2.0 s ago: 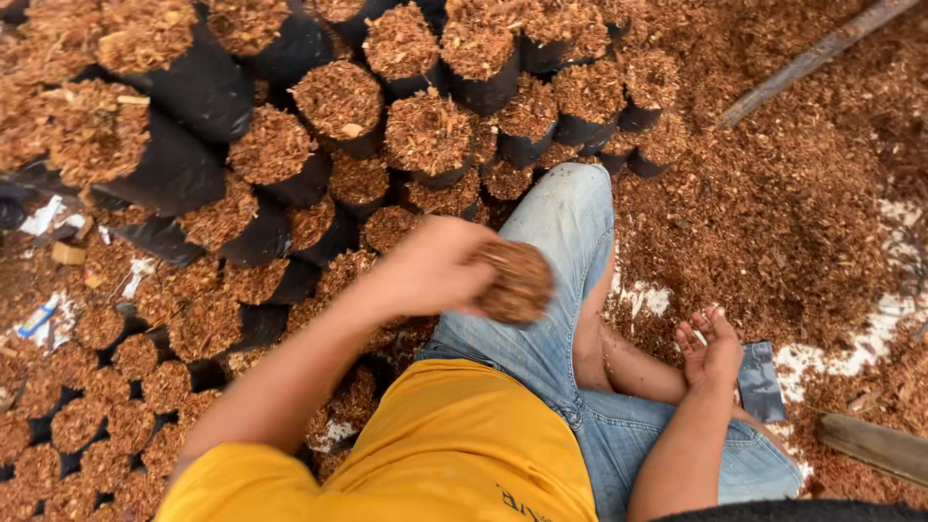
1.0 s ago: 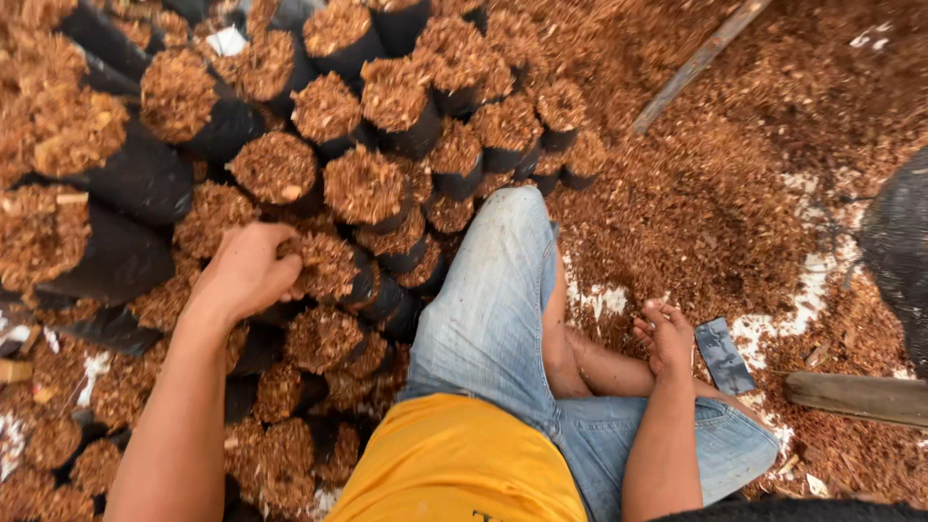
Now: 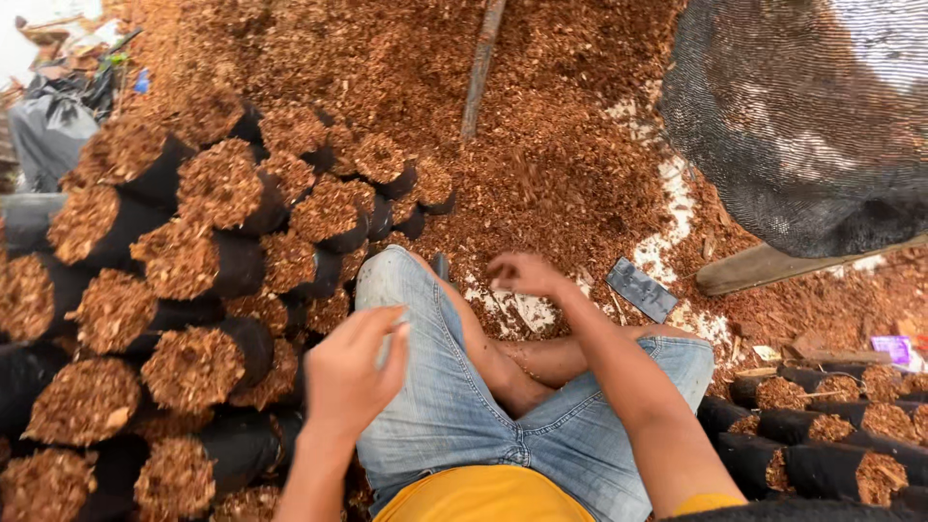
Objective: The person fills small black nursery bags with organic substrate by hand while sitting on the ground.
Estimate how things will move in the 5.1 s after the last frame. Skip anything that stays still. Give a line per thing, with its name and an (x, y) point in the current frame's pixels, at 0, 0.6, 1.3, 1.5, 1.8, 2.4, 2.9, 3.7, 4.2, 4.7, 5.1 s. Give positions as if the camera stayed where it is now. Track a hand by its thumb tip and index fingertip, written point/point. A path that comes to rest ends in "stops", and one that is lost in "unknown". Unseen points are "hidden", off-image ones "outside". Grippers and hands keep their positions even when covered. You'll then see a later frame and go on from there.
stack of flat black nursery bags: (641, 290) (637, 285) (522, 285) (524, 283) (528, 281) (526, 281) (529, 278) (523, 277) (620, 286) (668, 297) (668, 297)
black nursery bag: hidden hidden hidden hidden hidden hidden hidden hidden (528, 281) (546, 288) (540, 309)
left hand: (401, 338)/(403, 325) (515, 294)/(520, 287) (514, 274)/(513, 268) (506, 279)/(505, 271) (507, 286)/(507, 275) (508, 286)/(509, 273) (508, 294)/(514, 277) (527, 296)/(513, 291) (522, 279)/(513, 285) (512, 282)/(512, 264) (546, 331)/(531, 324)
right hand: (494, 296)/(489, 279) (625, 309)/(644, 296) (571, 303)/(577, 285) (597, 316)/(597, 304) (564, 349)/(568, 324) (675, 289)/(731, 282) outside (532, 315)/(549, 253) (625, 285)/(645, 275) (557, 314)/(557, 310) (516, 341)/(542, 335)

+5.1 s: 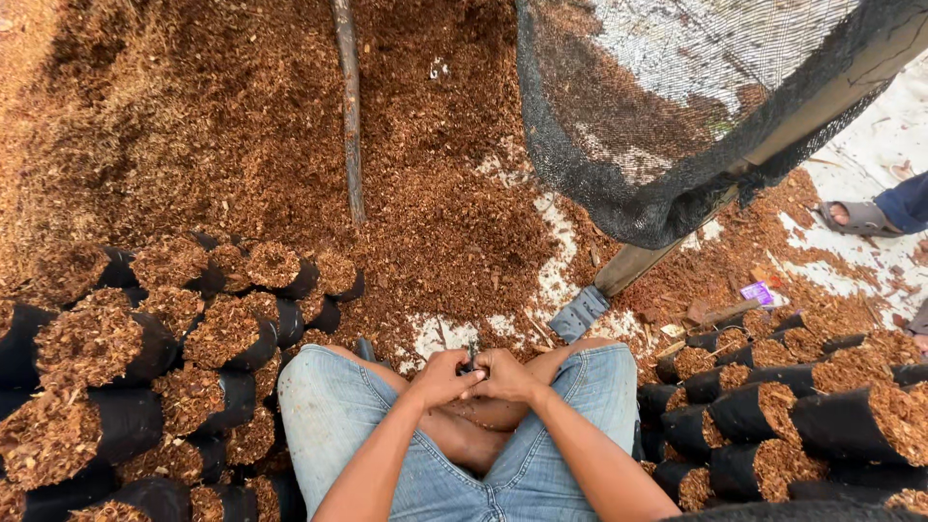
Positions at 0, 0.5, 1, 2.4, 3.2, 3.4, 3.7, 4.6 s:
black nursery bag: (471, 364) (469, 343) (450, 348) (413, 321) (440, 339) (448, 331) (449, 323) (449, 311)
left hand: (482, 383)/(467, 381) (450, 363)/(438, 316) (453, 371)/(446, 357) (403, 303)/(394, 299) (425, 341)/(433, 341) (437, 339)/(440, 333) (439, 325)/(438, 314) (438, 334)/(437, 296)
right hand: (459, 404)/(481, 389) (595, 303)/(593, 296) outside (429, 367)/(429, 354) (547, 235)/(578, 224) (443, 279)/(475, 247) (442, 271)/(455, 252) (470, 307)/(448, 289)

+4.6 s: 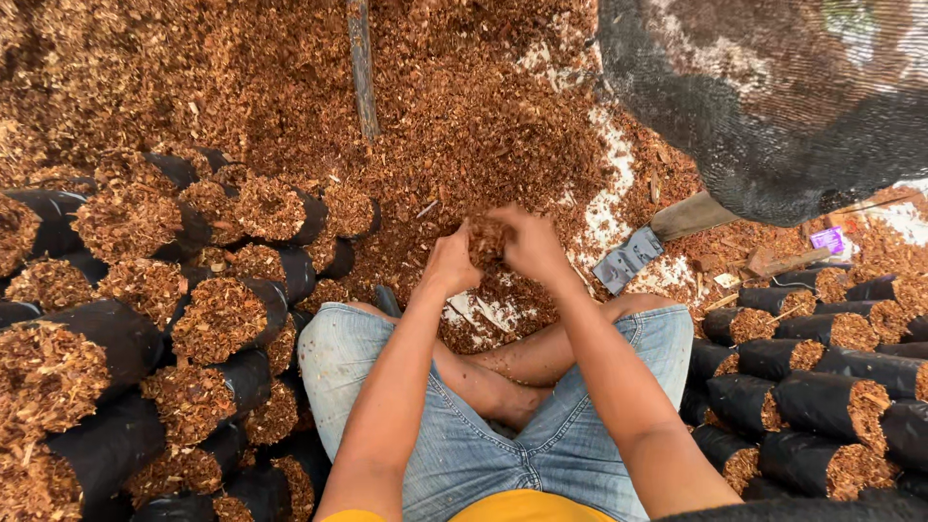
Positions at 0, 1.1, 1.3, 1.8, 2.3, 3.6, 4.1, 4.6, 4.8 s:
black nursery bag: (484, 249) (477, 257) (477, 263) (481, 264) (479, 262) (482, 281) (478, 267) stops
left hand: (472, 278)/(470, 228) (458, 281)/(461, 241) (469, 276)/(466, 265) (470, 277)/(470, 259) (470, 292)/(475, 266) (456, 280)/(454, 250) (481, 287)/(448, 256) (473, 309)/(458, 269) (469, 283)/(453, 267)
right hand: (510, 247)/(484, 223) (478, 266)/(476, 270) (474, 234)/(446, 173) (482, 237)/(484, 224) (474, 233)/(477, 215) (513, 292)/(510, 274) (513, 288)/(498, 262) (482, 285)/(480, 252) (491, 284)/(482, 253)

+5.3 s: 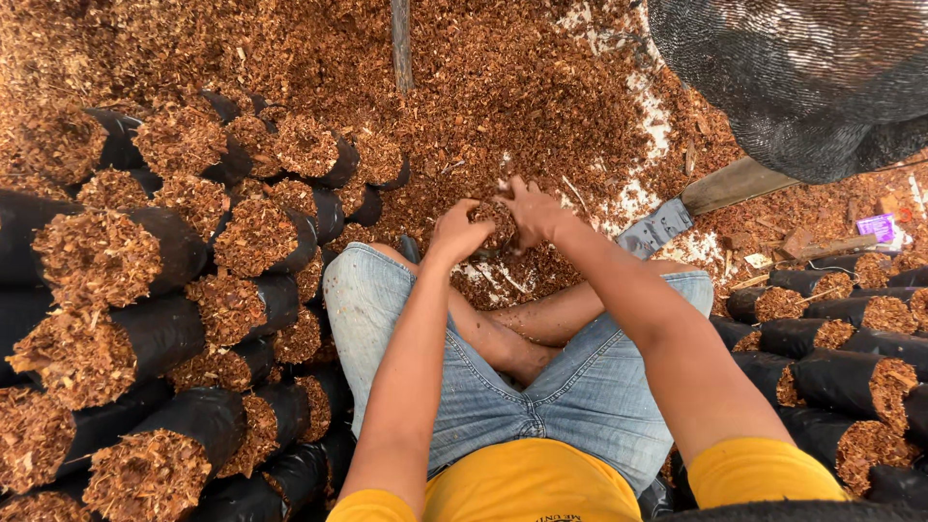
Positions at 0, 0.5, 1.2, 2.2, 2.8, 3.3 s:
black nursery bag: (492, 226) (489, 234) (491, 241) (485, 245) (407, 430) outside
left hand: (501, 240)/(481, 219) (477, 235)/(469, 217) (484, 237)/(478, 225) (502, 257)/(484, 229) (451, 460)/(403, 436) outside
right hand: (532, 242)/(492, 205) (503, 237)/(504, 205) (509, 278)/(505, 257) (512, 244)/(531, 225) (517, 232)/(529, 214) (514, 246)/(525, 226)

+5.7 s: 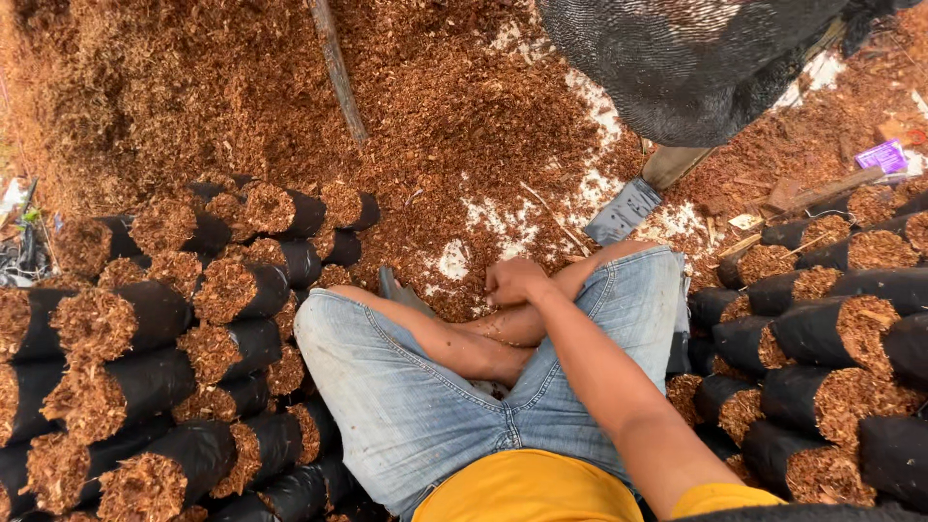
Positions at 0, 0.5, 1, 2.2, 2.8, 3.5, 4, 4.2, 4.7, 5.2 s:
black nursery bag: hidden hidden hidden (500, 266) (505, 255) (394, 174) (418, 176) (449, 193) (443, 204) (466, 229)
right hand: (489, 310)/(491, 297) (470, 304)/(468, 288) (584, 235)/(580, 223) (490, 284)/(489, 255) (501, 282)/(494, 251) (461, 299)/(460, 278) (438, 172)/(455, 166) (454, 138)/(455, 100) (484, 165)/(511, 138) (512, 160)/(473, 165)

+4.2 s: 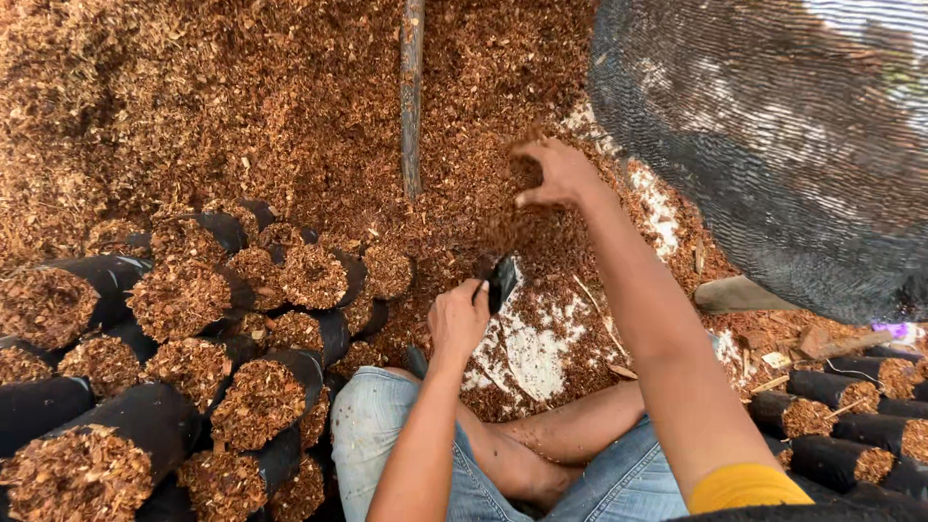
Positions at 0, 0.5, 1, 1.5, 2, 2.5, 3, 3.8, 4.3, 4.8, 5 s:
black nursery bag: (502, 283) (494, 294) (509, 322) (506, 318) (508, 312) (506, 313) (500, 309) (510, 329) (510, 329) (495, 328) (494, 331)
left hand: (484, 300)/(485, 300) (480, 314)/(490, 298) (509, 322)/(510, 312) (494, 328)/(494, 320) (496, 329)/(501, 302) (487, 334)/(488, 295) (491, 324)/(497, 309) (492, 339)/(500, 310) (474, 324)/(488, 309) (485, 329)/(467, 305) (497, 339)/(472, 304)
right hand: (513, 221)/(518, 178) (545, 261)/(570, 234) (593, 276)/(539, 263) (535, 305)/(527, 283) (519, 329)/(519, 298) (512, 310)/(513, 285) (534, 310)/(501, 269) (524, 360)/(533, 311) (530, 367)/(541, 323) (528, 352)/(546, 312) (518, 397)/(540, 344)

